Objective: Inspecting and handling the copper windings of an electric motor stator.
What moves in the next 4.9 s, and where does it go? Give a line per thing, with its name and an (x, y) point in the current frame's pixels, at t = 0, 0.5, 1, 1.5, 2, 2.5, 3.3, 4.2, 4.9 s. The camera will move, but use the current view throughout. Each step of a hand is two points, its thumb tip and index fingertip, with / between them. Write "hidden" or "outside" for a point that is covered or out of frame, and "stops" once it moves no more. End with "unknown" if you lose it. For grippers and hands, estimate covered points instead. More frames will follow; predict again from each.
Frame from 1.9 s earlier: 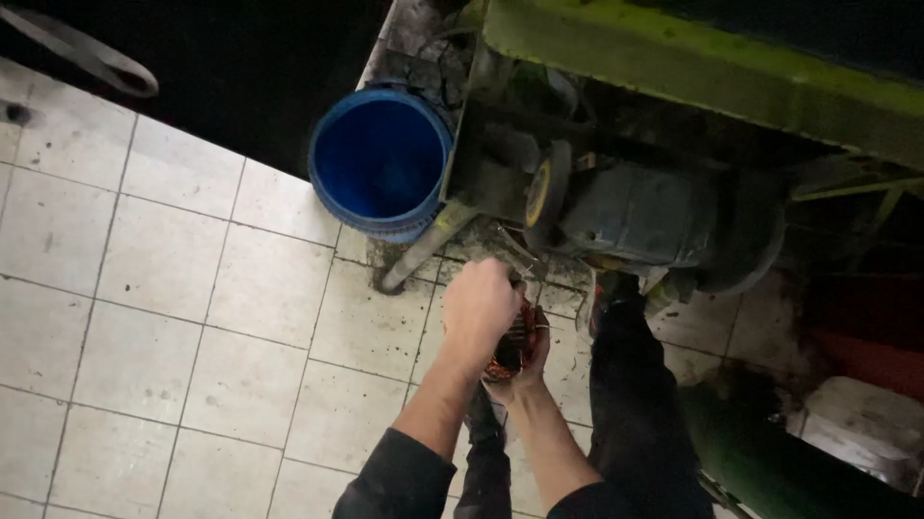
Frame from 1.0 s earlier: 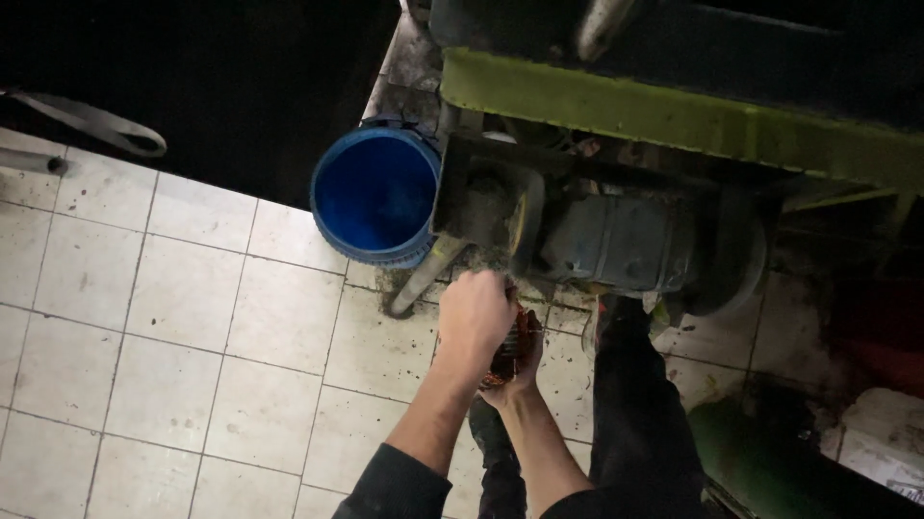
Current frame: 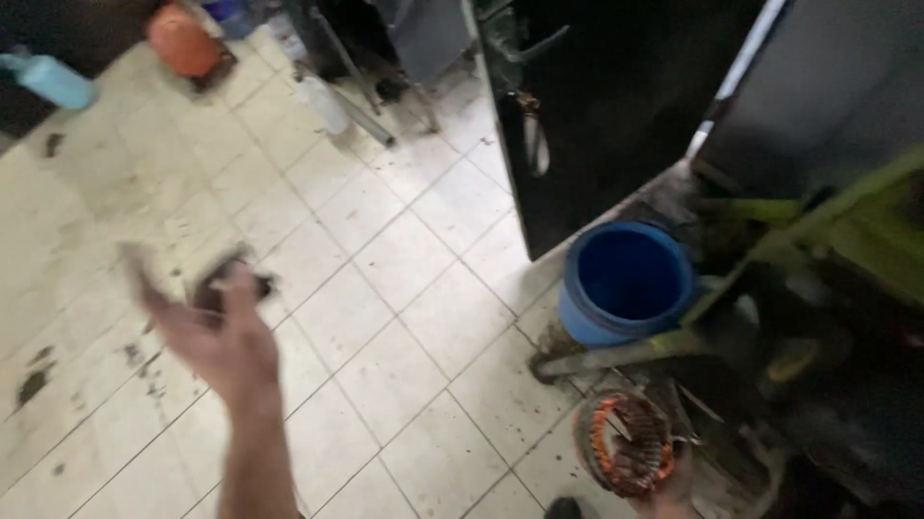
ring-shaped stator with copper windings: (625, 444) outside (710, 513) (710, 495) (707, 495) (695, 498) outside outside outside
left hand: (239, 270)/(132, 246) (737, 517)/(731, 469) (762, 467)/(741, 450) (759, 461)/(747, 450) (759, 463)/(746, 455) (739, 461)/(725, 450) (712, 457)/(699, 436) (751, 468)/(741, 462) (753, 471)/(738, 463)
right hand: (624, 416)/(585, 416) outside/(711, 512) outside/(717, 486) (776, 516)/(705, 466) (767, 517)/(701, 451) (759, 504)/(682, 465) outside/(744, 515) outside/(787, 503) outside/(783, 504)

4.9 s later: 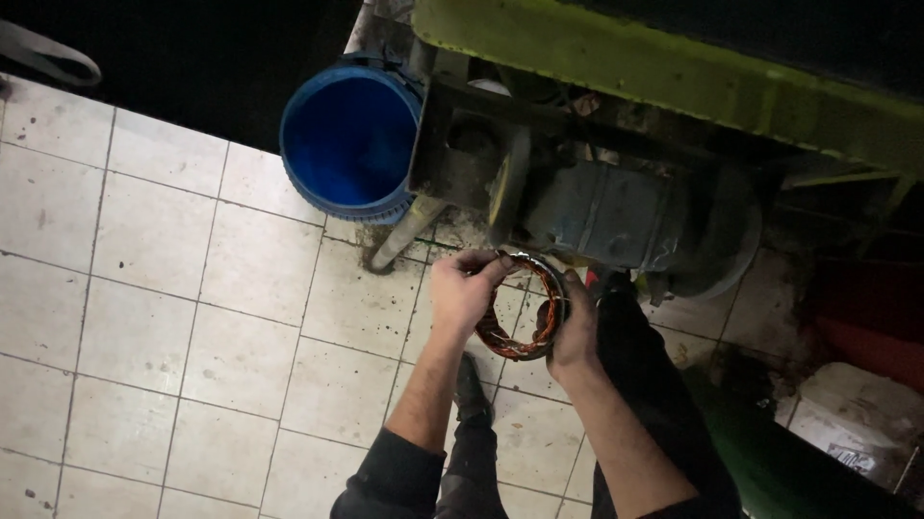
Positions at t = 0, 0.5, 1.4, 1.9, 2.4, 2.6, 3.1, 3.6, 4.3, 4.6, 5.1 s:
ring-shaped stator with copper windings: (520, 306) (519, 306) (507, 319) (502, 320) (504, 316) (504, 317) (506, 312) (507, 303) (505, 302) (507, 301) (498, 306)
left hand: (506, 262)/(499, 260) (508, 261)/(499, 260) (488, 275)/(484, 278) (473, 272)/(466, 262) (472, 269)/(468, 260) (470, 271)/(464, 262) (486, 262)/(483, 258) (490, 247)/(483, 245) (491, 247)/(484, 241) (494, 247)/(487, 241) (482, 253)/(477, 254)
right hand: (574, 276)/(548, 268) (575, 276)/(544, 267) (560, 283)/(538, 276) (558, 285)/(532, 278) (561, 278)/(528, 272) (565, 275)/(528, 275) (573, 276)/(533, 287) (573, 266)/(526, 275) (569, 265)/(526, 274) (569, 270)/(524, 276) (558, 263)/(515, 279)

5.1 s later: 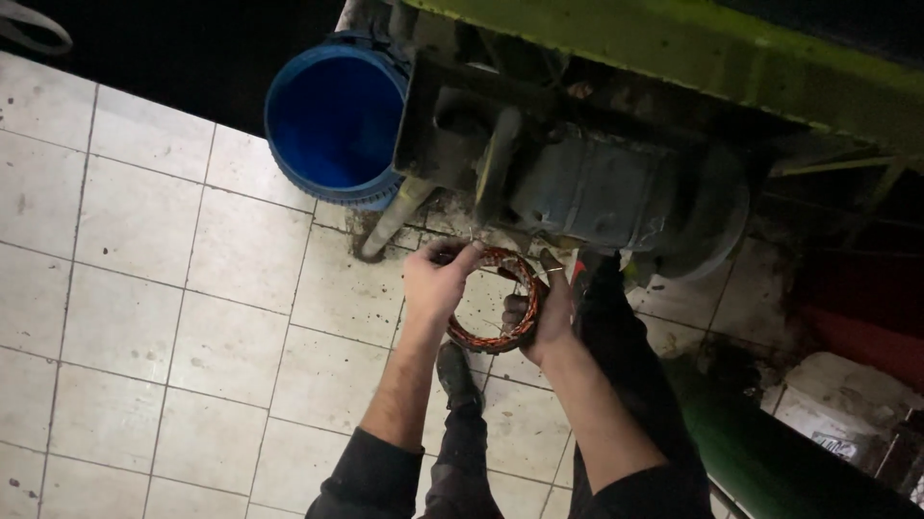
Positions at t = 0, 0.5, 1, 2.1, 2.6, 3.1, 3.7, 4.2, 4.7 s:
ring-shaped stator with copper windings: (492, 300) (494, 302) (509, 345) (487, 322) (479, 306) (458, 297) stops
left hand: (476, 247)/(471, 248) (472, 249)/(470, 241) (363, 48)/outside (482, 262)/(477, 256) (495, 253)/(482, 242) (479, 245)/(449, 246) (480, 246)/(459, 243) stops
right hand: (552, 257)/(509, 273) (554, 261)/(517, 271) (566, 310)/(531, 317) (553, 284)/(502, 292) (552, 281)/(499, 271) (526, 280)/(470, 258) (524, 279)/(470, 269) stops

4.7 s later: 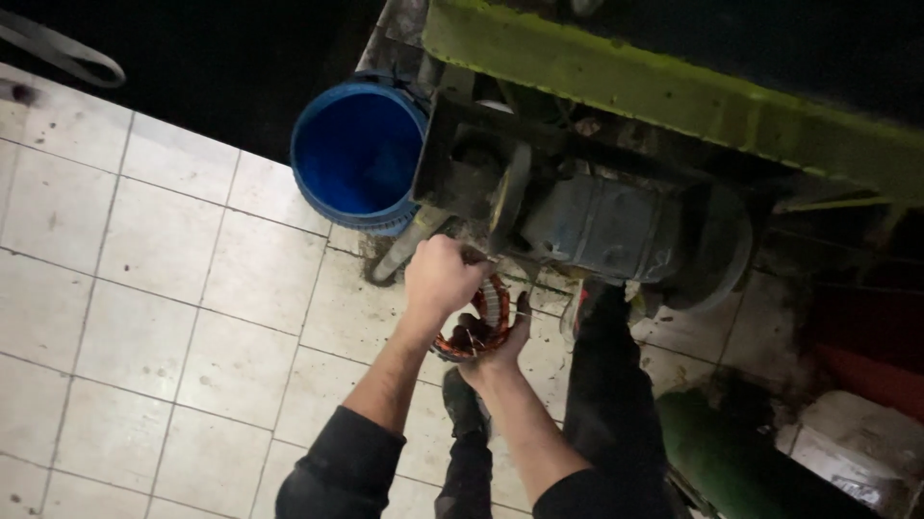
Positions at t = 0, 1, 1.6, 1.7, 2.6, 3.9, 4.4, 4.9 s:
ring-shaped stator with copper windings: (469, 313) (508, 312) (513, 308) (513, 308) (513, 308) (445, 331) (450, 322) (445, 308)
left hand: (487, 266)/(476, 260) (490, 274)/(483, 270) (496, 269)/(497, 262) (497, 269)/(497, 262) (499, 274)/(500, 268) (406, 314)/(419, 307) (422, 298)/(426, 308) (419, 285)/(419, 295)
right hand: (528, 300)/(480, 285) (556, 307)/(539, 291) (553, 303)/(546, 283) (552, 305)/(552, 284) (551, 304)/(548, 282) (500, 304)/(494, 295) (487, 283)/(488, 281) (480, 269)/(491, 259)

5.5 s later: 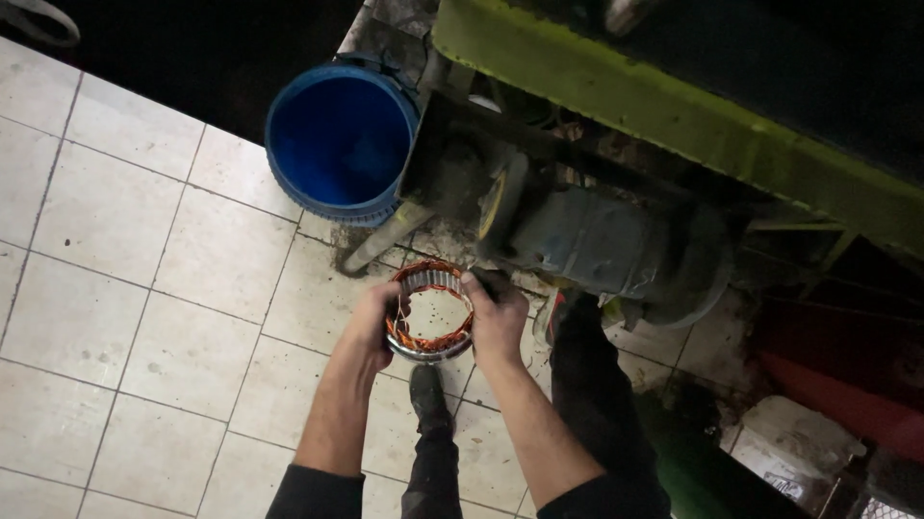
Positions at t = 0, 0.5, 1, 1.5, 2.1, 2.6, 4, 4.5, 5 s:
ring-shaped stator with copper windings: (430, 310) (429, 335) (441, 343) (443, 344) (434, 328) (441, 322) (465, 336) (476, 340) (452, 333)
left hand: (401, 292)/(400, 299) (398, 320)/(404, 317) (410, 334)/(416, 317) (413, 337)/(410, 324) (399, 320)/(415, 309) (407, 311)/(426, 304) (448, 283)/(452, 280) (486, 291)/(481, 266) (425, 322)/(432, 290)
right hand: (466, 277)/(468, 274) (458, 289)/(462, 280) (475, 298)/(472, 289) (475, 321)/(470, 312) (479, 295)/(472, 284) (484, 284)/(476, 274) (503, 316)/(505, 302) (500, 328)/(515, 304) (495, 297)/(491, 288)

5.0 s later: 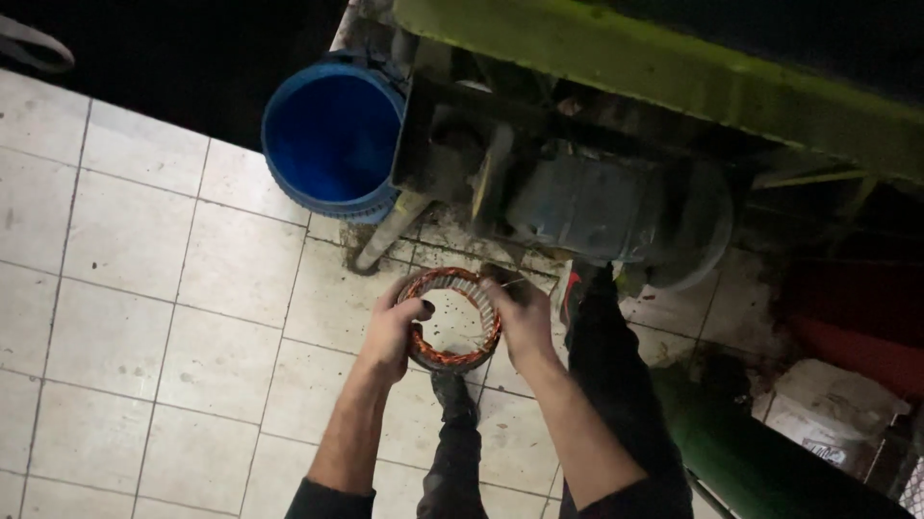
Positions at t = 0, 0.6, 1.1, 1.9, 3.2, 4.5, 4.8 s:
ring-shaped stator with copper windings: (452, 319) (443, 289) (444, 281) (447, 280) (456, 280) (502, 296) (515, 290)
left hand: (423, 310)/(430, 278) (427, 267)/(416, 246) (425, 255)/(413, 238) (423, 260)/(415, 243) (430, 257)/(420, 241) (493, 260)/(493, 257) (495, 249)/(494, 250)
right hand: (491, 279)/(487, 271) (483, 249)/(482, 244) (484, 245)/(486, 234) (483, 239)/(486, 234) (491, 232)/(499, 226) (535, 263)/(539, 248) (540, 262)/(552, 246)

